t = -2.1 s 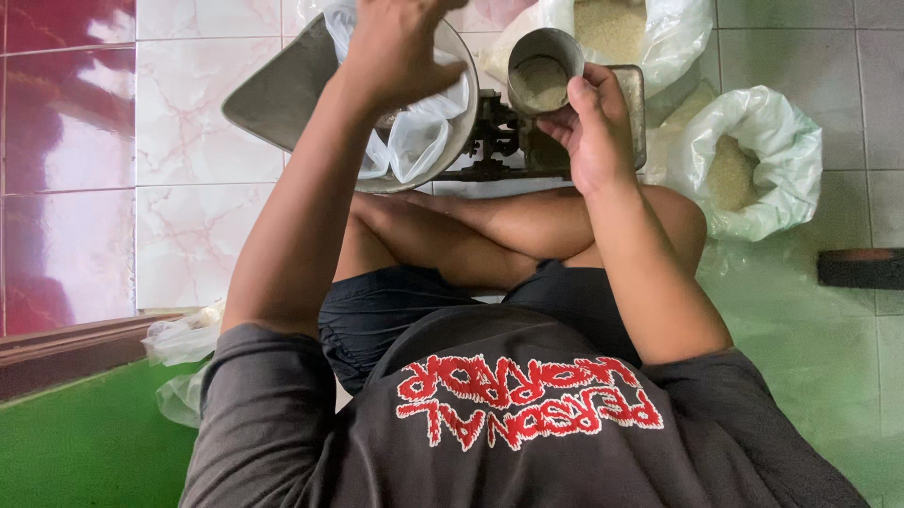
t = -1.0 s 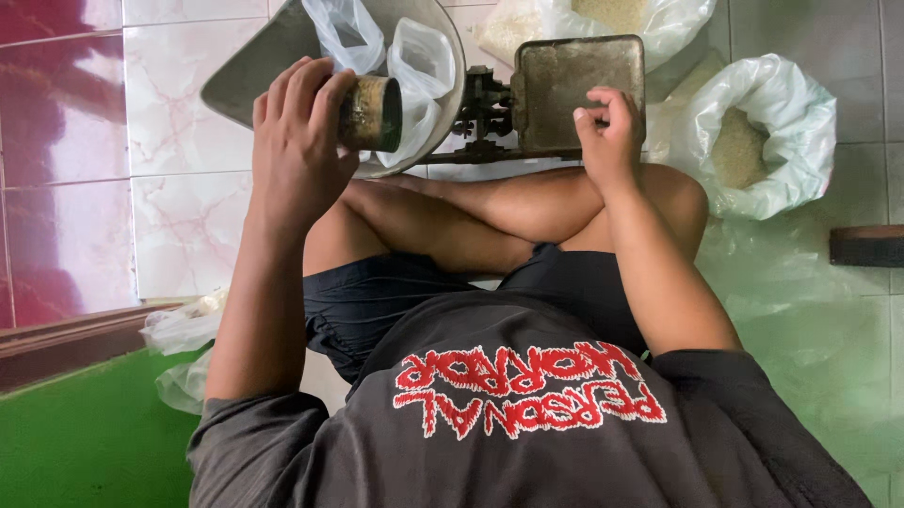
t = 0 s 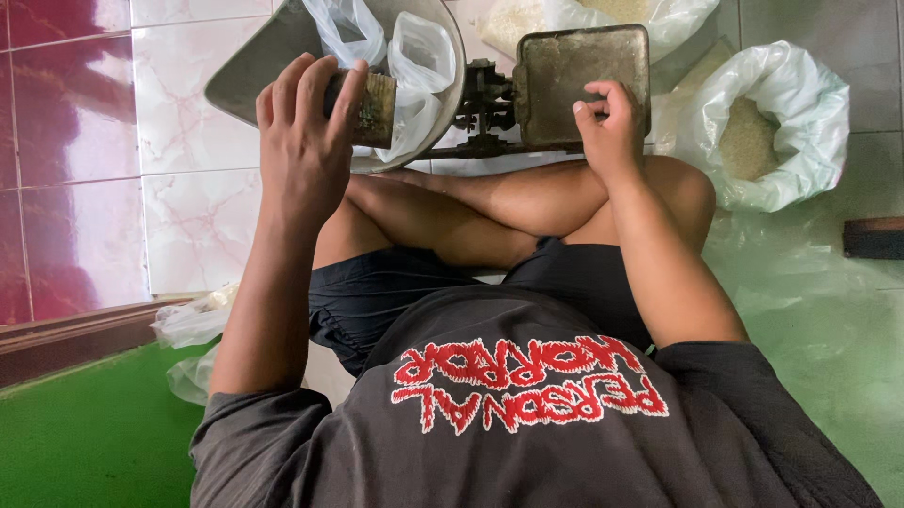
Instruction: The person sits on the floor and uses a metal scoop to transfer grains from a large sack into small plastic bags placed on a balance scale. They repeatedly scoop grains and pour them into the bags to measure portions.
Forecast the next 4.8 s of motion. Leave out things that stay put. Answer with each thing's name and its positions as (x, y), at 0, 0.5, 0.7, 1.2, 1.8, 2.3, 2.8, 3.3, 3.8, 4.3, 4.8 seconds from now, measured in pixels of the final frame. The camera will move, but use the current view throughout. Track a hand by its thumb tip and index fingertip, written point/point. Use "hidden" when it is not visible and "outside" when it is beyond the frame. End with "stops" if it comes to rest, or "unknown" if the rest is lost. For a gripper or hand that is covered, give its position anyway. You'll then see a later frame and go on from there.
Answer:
metal tin can scoop: (362, 109) (364, 111) (364, 111) (280, 82) (298, 127) (301, 120) (458, 213) (789, 107) (744, 131) (792, 132) (831, 126)
left hand: (338, 103)/(362, 72) (341, 103)/(363, 69) (338, 103)/(363, 75) (308, 129)/(237, 59) (272, 161)/(281, 92) (264, 142)/(288, 87) (461, 242)/(435, 183) (497, 255)/(501, 199) (494, 261)/(508, 200) stops
right hand: (580, 105)/(586, 91) (580, 106)/(585, 91) (580, 106)/(586, 92) (581, 105)/(585, 91) (580, 105)/(586, 91) (580, 105)/(586, 90) (546, 202)/(514, 159) (778, 117)/(812, 110) (714, 144)/(758, 129) (814, 135)/(808, 134) (805, 134)/(879, 114)

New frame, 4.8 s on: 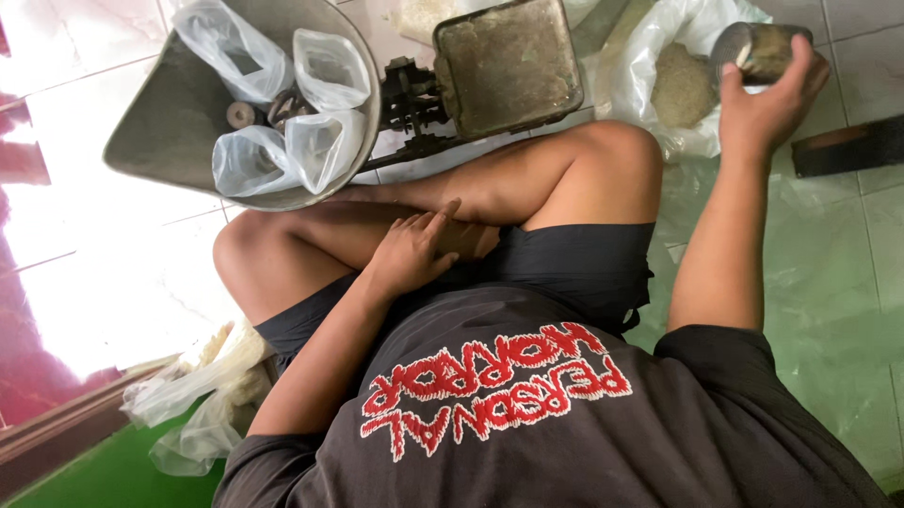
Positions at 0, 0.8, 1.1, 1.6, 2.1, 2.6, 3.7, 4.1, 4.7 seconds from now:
metal tin can scoop: (760, 54) (763, 58) (761, 58) (768, 61) (736, 63) (484, 199) (172, 100) (202, 98) (225, 98)
small clear plastic bag: (233, 49) (233, 49) (233, 49) (233, 49) (233, 49) (233, 49) (255, 70) (272, 77) (291, 79)
left hand: (451, 259)/(457, 199) (454, 258)/(460, 201) (453, 257)/(460, 205) (454, 257)/(457, 216) (454, 259)/(454, 220) (480, 264)/(437, 182) (191, 145)/(174, 64) (217, 142)/(198, 68) (238, 141)/(216, 75)
right hand: (737, 67)/(803, 33) (723, 69)/(792, 34) (724, 69)/(800, 35) (730, 69)/(804, 36) (786, 60)/(769, 62) (518, 182)/(490, 138) (309, 26)/(234, 45) (306, 41)/(295, 57) (317, 84)/(312, 66)

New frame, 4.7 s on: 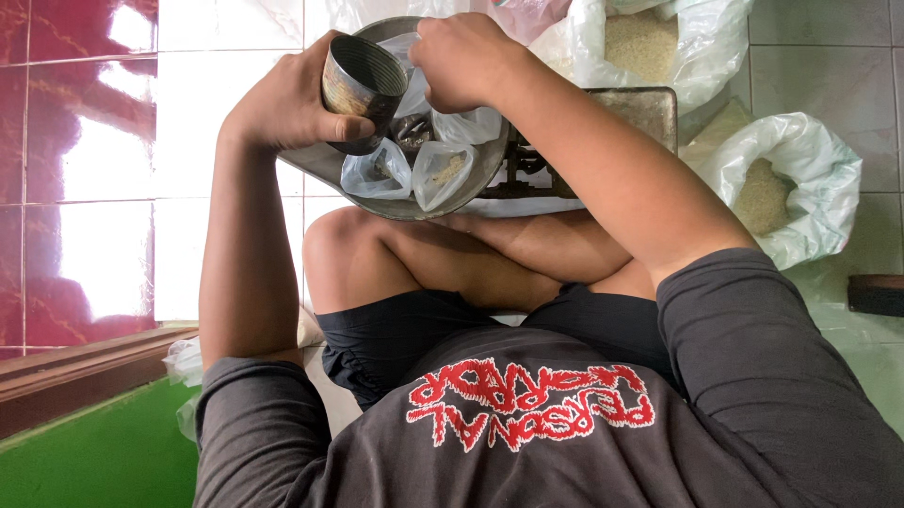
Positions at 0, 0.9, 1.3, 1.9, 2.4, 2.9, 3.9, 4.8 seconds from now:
metal tin can scoop: (362, 90) (265, 48) (300, 44) (313, 48) stops
small clear plastic bag: (407, 78) (359, 61) stops
left hand: (366, 128)/(357, 69) (286, 96)/(220, 17) (305, 81)/(277, 13) (297, 55)/outside (291, 48)/(300, 4) (298, 46)/(304, 8) (299, 51)/(309, 10) (290, 53)/(304, 9)
right hand: (433, 85)/(429, 69) (618, 140)/(611, 114) (613, 131)/(607, 110) stops

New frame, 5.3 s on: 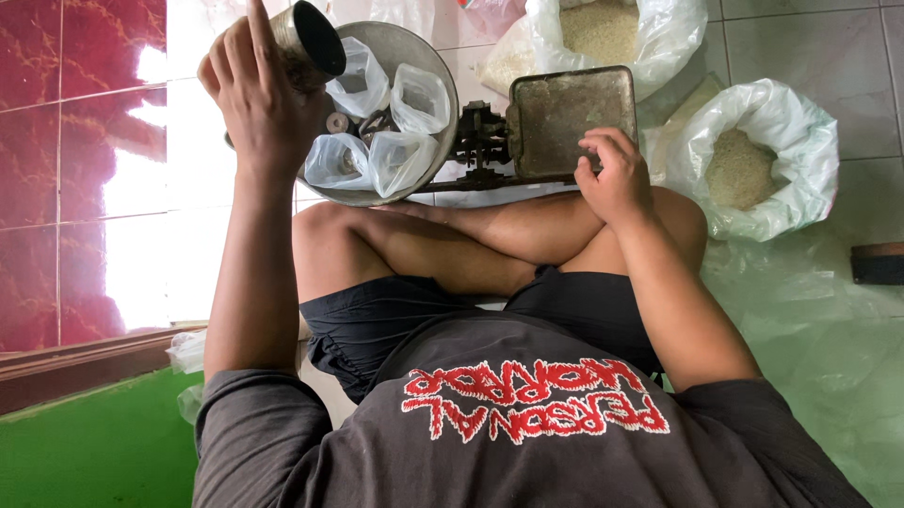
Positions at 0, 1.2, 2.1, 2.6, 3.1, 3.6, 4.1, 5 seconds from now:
metal tin can scoop: (304, 47) (321, 46) (616, 154) (590, 37) (603, 41) (641, 22) (539, 200) (367, 100)
left hand: (315, 67)/(257, 3) (326, 76)/(266, 12) (486, 274)/(508, 215) (476, 293)/(496, 244) (481, 292)/(491, 245) (482, 290)/(493, 244) (518, 265)/(495, 210) (365, 132)/(349, 68)
right hand: (588, 157)/(583, 144) (589, 160)/(584, 146) (639, 165)/(652, 130) (585, 40)/(612, 12) (592, 57)/(616, 45) outside/(655, 1) (575, 182)/(553, 160) (582, 141)/(585, 125)

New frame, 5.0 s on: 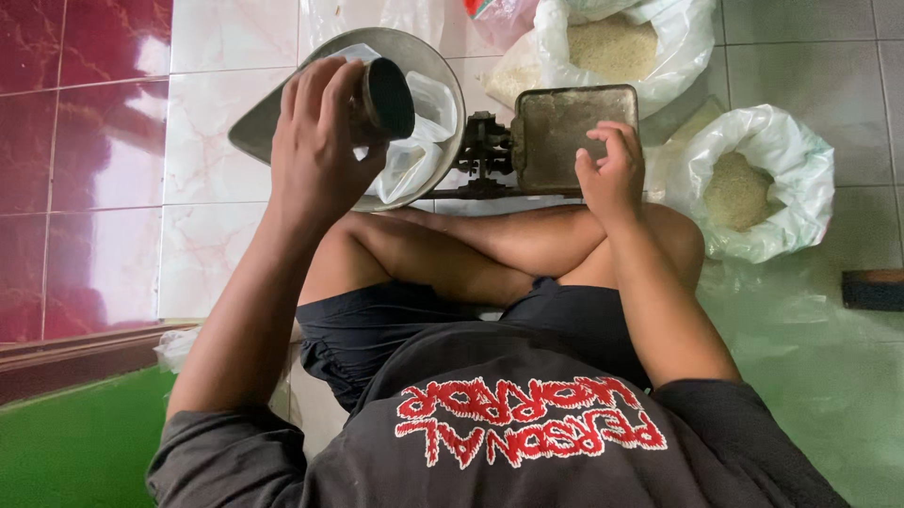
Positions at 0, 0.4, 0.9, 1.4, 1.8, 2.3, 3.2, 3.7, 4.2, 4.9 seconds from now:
metal tin can scoop: (376, 102) (397, 78) (411, 80) (408, 79) (420, 88) (434, 84) (572, 149) (572, 146) (677, 60) (590, 44)
left hand: (372, 134)/(360, 68) (382, 92)/(404, 25) (394, 82)/(434, 42) (386, 83)/(428, 41) (408, 77)/(433, 66) (427, 116)/(429, 49) (428, 135)/(420, 132) (429, 116)/(424, 102) (268, 200)/(261, 187) (294, 202)/(281, 196)
right hand: (587, 152)/(590, 136) (594, 139)/(597, 128) (592, 139)/(596, 129) (592, 138)/(596, 128) (592, 138)/(596, 128) (591, 142)/(592, 132) (607, 142)/(584, 134) (612, 139)/(586, 129) (692, 56)/(714, 31) (588, 72)/(614, 36)

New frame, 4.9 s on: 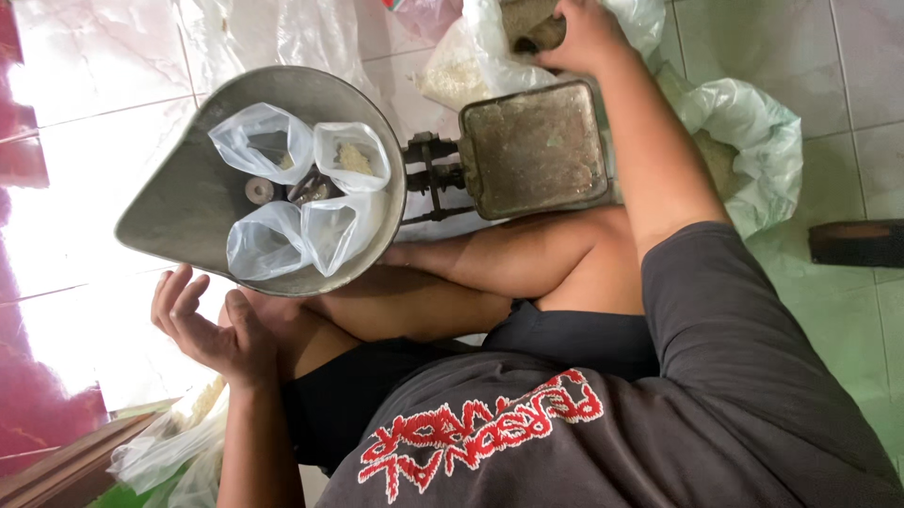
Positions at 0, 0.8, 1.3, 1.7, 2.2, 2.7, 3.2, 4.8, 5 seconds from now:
metal tin can scoop: (534, 24) (528, 145) (330, 284) (206, 253) (217, 253) (225, 252) (486, 304) hidden (604, 48)
left hand: (225, 291)/(209, 285) (272, 322)/(264, 306) (358, 313)/(274, 265) (209, 273)/(171, 235) (202, 264)/(219, 227) (226, 278)/(213, 231) (485, 337)/(458, 280) (457, 320)/(463, 277) (461, 311)/(468, 274)
right hand: (536, 56)/(559, 11) (572, 140)/(546, 111) (516, 230)/(489, 189) (525, 167)/(522, 151) (518, 174)/(518, 159) (520, 177)/(515, 160) (508, 278)/(459, 253) unknown

